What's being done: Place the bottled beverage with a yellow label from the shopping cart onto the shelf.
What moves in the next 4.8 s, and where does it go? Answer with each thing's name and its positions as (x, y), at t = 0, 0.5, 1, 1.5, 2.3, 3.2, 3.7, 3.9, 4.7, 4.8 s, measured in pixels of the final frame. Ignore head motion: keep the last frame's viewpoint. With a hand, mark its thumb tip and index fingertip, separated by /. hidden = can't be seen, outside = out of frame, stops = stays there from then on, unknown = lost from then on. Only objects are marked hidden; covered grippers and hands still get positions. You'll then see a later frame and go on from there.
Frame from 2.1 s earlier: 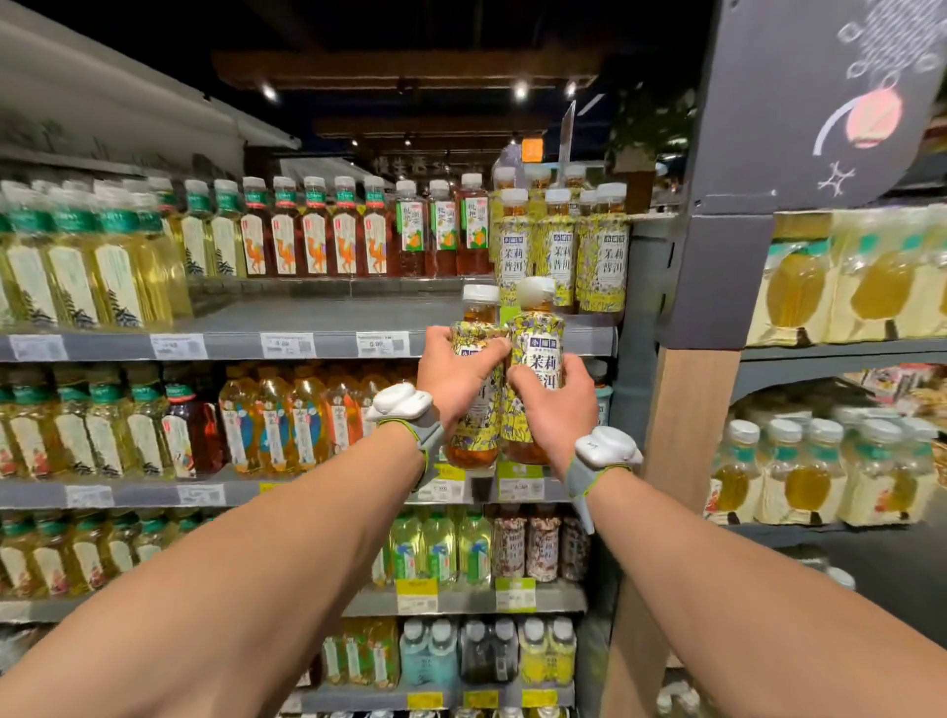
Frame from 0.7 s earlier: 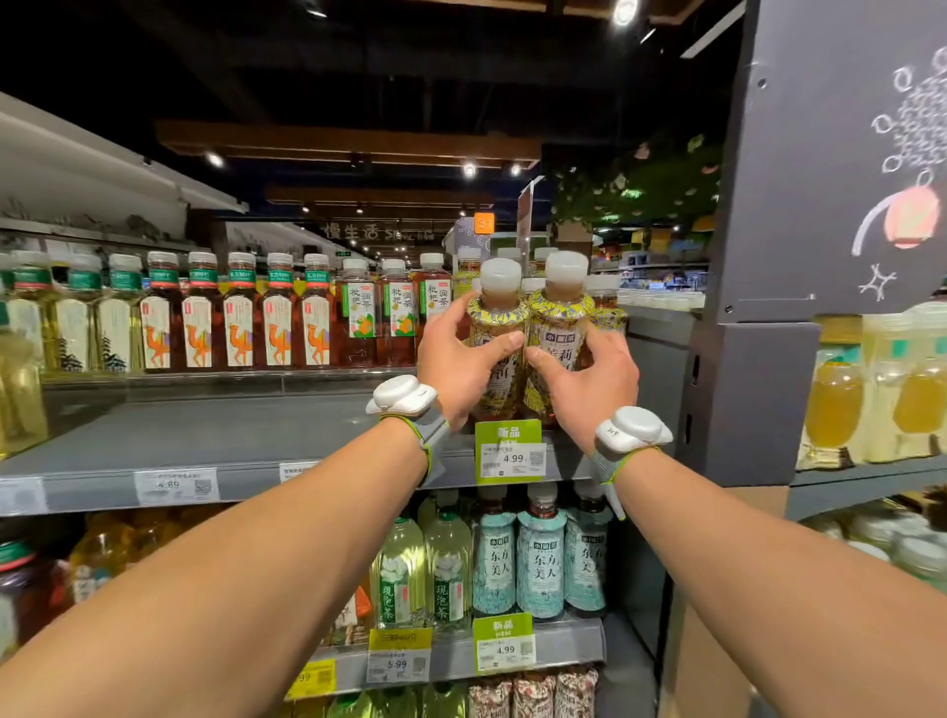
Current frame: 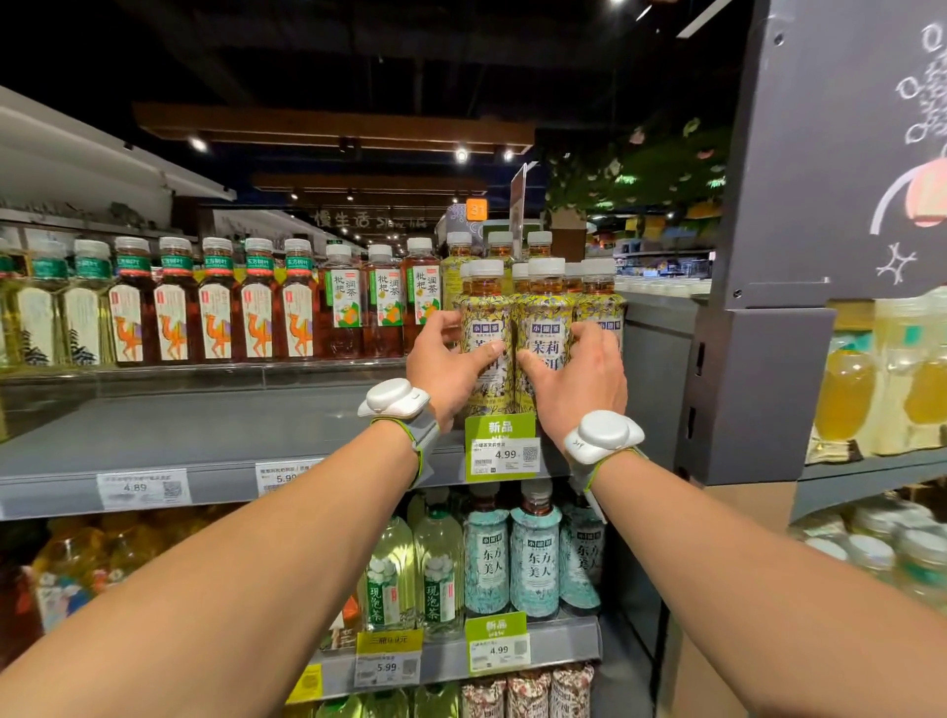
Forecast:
yellow-label tea bottle: (545, 338) (548, 338) (546, 337) (539, 336) (535, 337) (524, 337) (524, 337) hidden hidden hidden
left hand: (503, 344)/(464, 318) (512, 362)/(468, 323) (510, 366)/(465, 341) (509, 359)/(461, 338) (505, 361)/(462, 344) (470, 383)/(455, 384) (176, 638)/(162, 649) outside unknown
right hand: (523, 350)/(571, 332) (524, 366)/(576, 340) (523, 367)/(573, 345) (527, 380)/(569, 379) (520, 390)/(568, 390) (522, 389)/(553, 388) (254, 608)/(297, 583) outside unknown

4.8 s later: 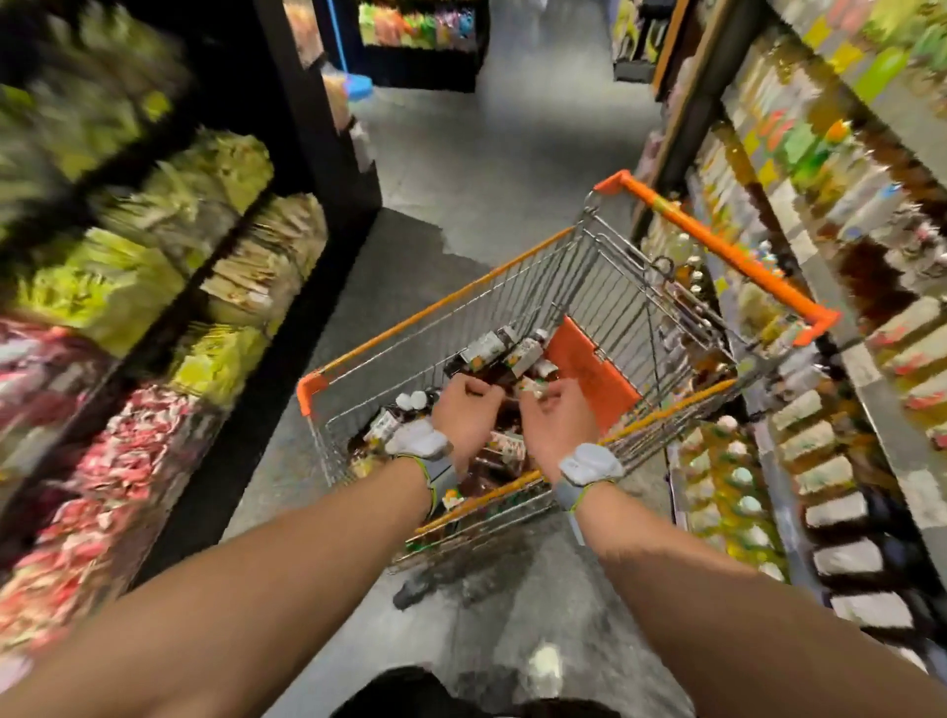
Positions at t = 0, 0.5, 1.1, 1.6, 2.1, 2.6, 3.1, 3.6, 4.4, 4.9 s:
yellow-label tea bottle: (365, 463) (365, 463) (365, 463) (371, 485) (382, 399) (485, 390) (802, 637) outside hidden hidden
left hand: (496, 389)/(490, 391) (369, 404)/(370, 407) (336, 382)/(343, 381) (352, 387)/(362, 383) (421, 383)/(410, 381) (556, 372)/(538, 365) (773, 520)/(730, 541) outside unknown
right hand: (527, 387)/(543, 392) (410, 395)/(423, 396) (360, 435)/(386, 429) (354, 470)/(381, 461) (383, 400)/(401, 384) (498, 389)/(519, 360) (771, 594)/(734, 639) outside unknown

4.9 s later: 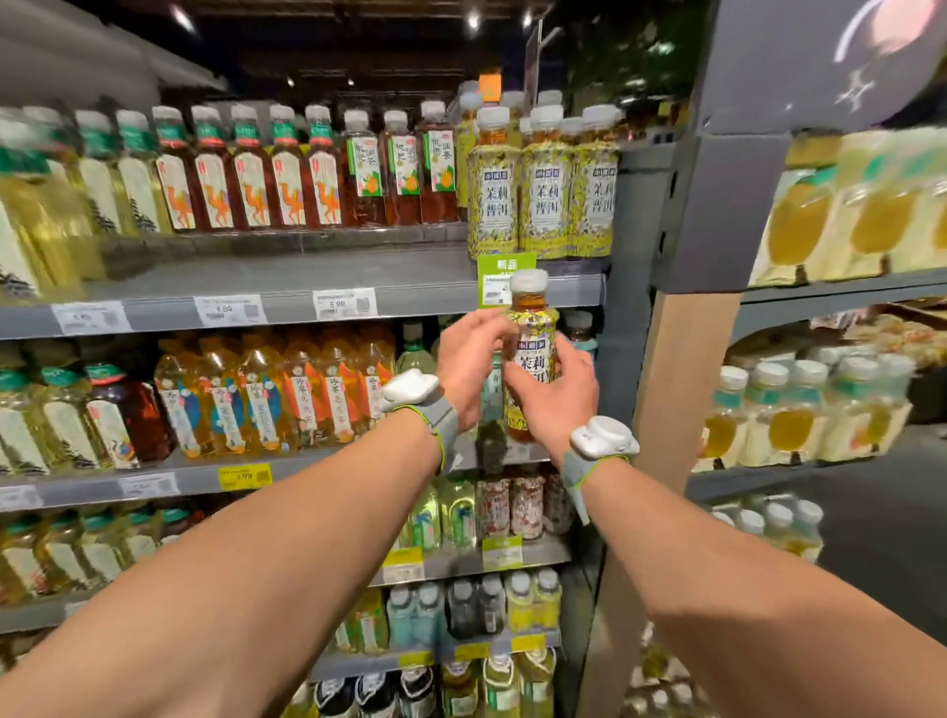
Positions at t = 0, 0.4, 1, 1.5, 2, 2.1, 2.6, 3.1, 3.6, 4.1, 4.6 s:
yellow-label tea bottle: (528, 357) (545, 302) (571, 181) (571, 178) (558, 169) (555, 167) (549, 189) (549, 189) (538, 189) (538, 189) hidden
left hand: (518, 335)/(519, 323) (533, 276)/(540, 260) (492, 192)/(501, 152) (488, 204)/(505, 137) (484, 201)/(506, 139) (483, 201)/(506, 140) (484, 199)/(507, 140) (489, 207)/(508, 137) (467, 228)/(460, 184) (299, 425)/(305, 412) outside
right hand: (505, 365)/(532, 343) (522, 306)/(564, 283) (544, 177)/(598, 153) (545, 172)/(587, 152) (537, 163)/(576, 149) (534, 164)/(572, 153) (525, 195)/(573, 173) (527, 198)/(566, 192) (522, 213)/(545, 220) (362, 413)/(373, 420) outside

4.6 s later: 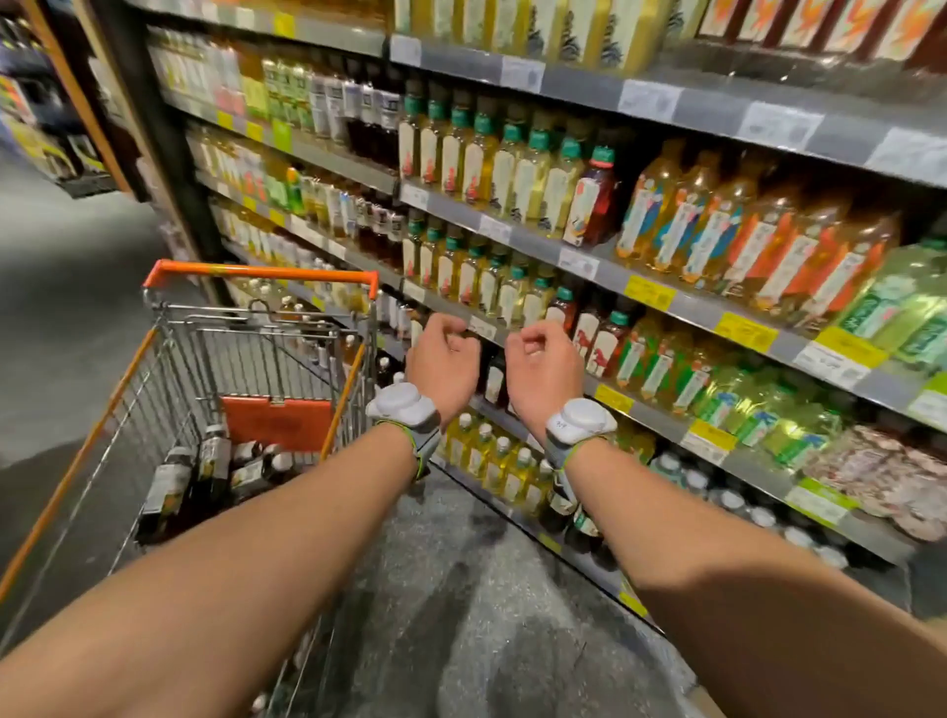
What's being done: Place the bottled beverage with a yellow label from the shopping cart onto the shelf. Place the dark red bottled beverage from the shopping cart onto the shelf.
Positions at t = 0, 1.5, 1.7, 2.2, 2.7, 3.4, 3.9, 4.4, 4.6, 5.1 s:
wire shopping cart with orange trim: (207, 466) (236, 462) (238, 472) (246, 535) (306, 588) (465, 642) (528, 595) (540, 550) (550, 537) (563, 523)
left hand: (462, 337)/(464, 330) (317, 503)/(324, 518) (319, 514)/(323, 535) (313, 610)/(311, 632) outside outside (412, 692)/(424, 703) (437, 596)/(428, 600) (449, 569)/(435, 567) (457, 543)/(448, 541)
right hand: (516, 333)/(521, 340) (332, 470)/(337, 469) (335, 480)/(340, 477) (339, 570)/(346, 572) (357, 683)/(362, 700) outside (448, 707)/outside (465, 617)/(472, 637) (472, 586)/(478, 609) (478, 560)/(485, 576)

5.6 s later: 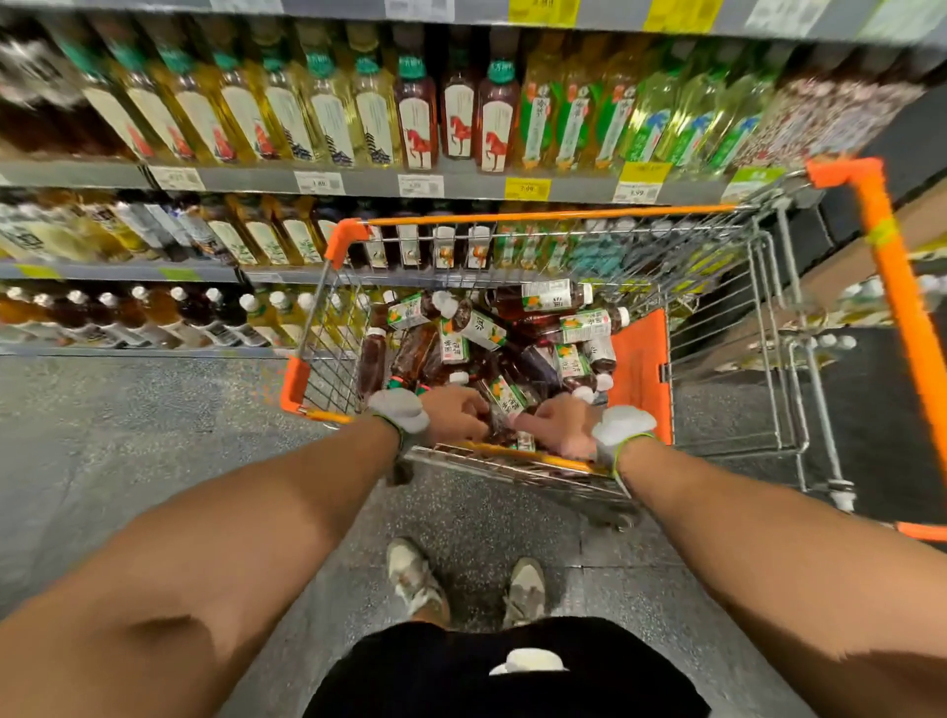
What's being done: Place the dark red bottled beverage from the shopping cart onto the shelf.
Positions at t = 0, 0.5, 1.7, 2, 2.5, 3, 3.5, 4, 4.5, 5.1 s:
dark red tea bottle with white cap: (500, 394) (500, 394) (548, 374) (566, 303) (629, 209) outside outside outside outside outside
dark red tea bottle with white cap: (570, 360) (570, 360) (584, 364) (635, 304) (717, 211) outside outside outside outside outside
left hand: (486, 433)/(484, 411) (526, 340)/(530, 318) (536, 372)/(563, 353) (576, 296)/(592, 263) (672, 189)/(661, 150) outside outside unknown
right hand: (506, 418)/(543, 439) (586, 364)/(598, 372) (582, 358)/(597, 380) (616, 284)/(661, 287) (736, 163)/(763, 140) outside unknown

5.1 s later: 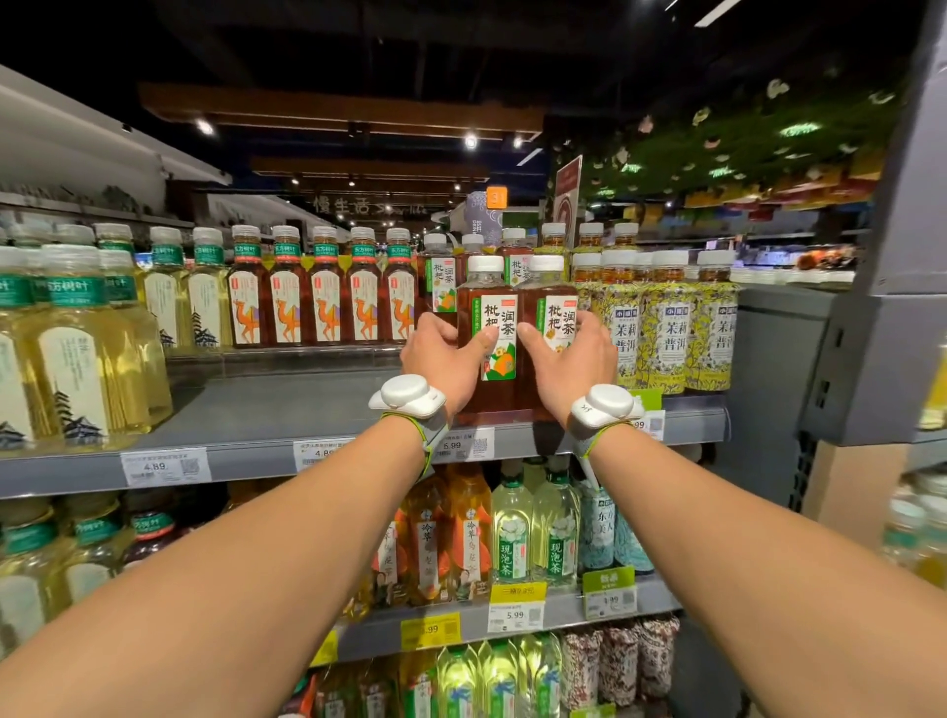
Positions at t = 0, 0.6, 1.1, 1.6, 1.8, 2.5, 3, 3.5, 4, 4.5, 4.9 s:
dark red tea bottle with white cap: (487, 338) (515, 337) (517, 347) stops
dark red tea bottle with white cap: (547, 338) (572, 337) (574, 347) stops
left hand: (495, 325)/(455, 339) (517, 336)/(484, 339) (482, 386)/(469, 391) (389, 632)/(390, 633) (359, 711)/(366, 706) outside outside outside outside outside outside/(418, 707)
right hand: (523, 323)/(575, 315) (555, 330)/(602, 326) (537, 384)/(558, 391) (430, 616)/(450, 621) (393, 704)/outside outside outside outside outside outside outside

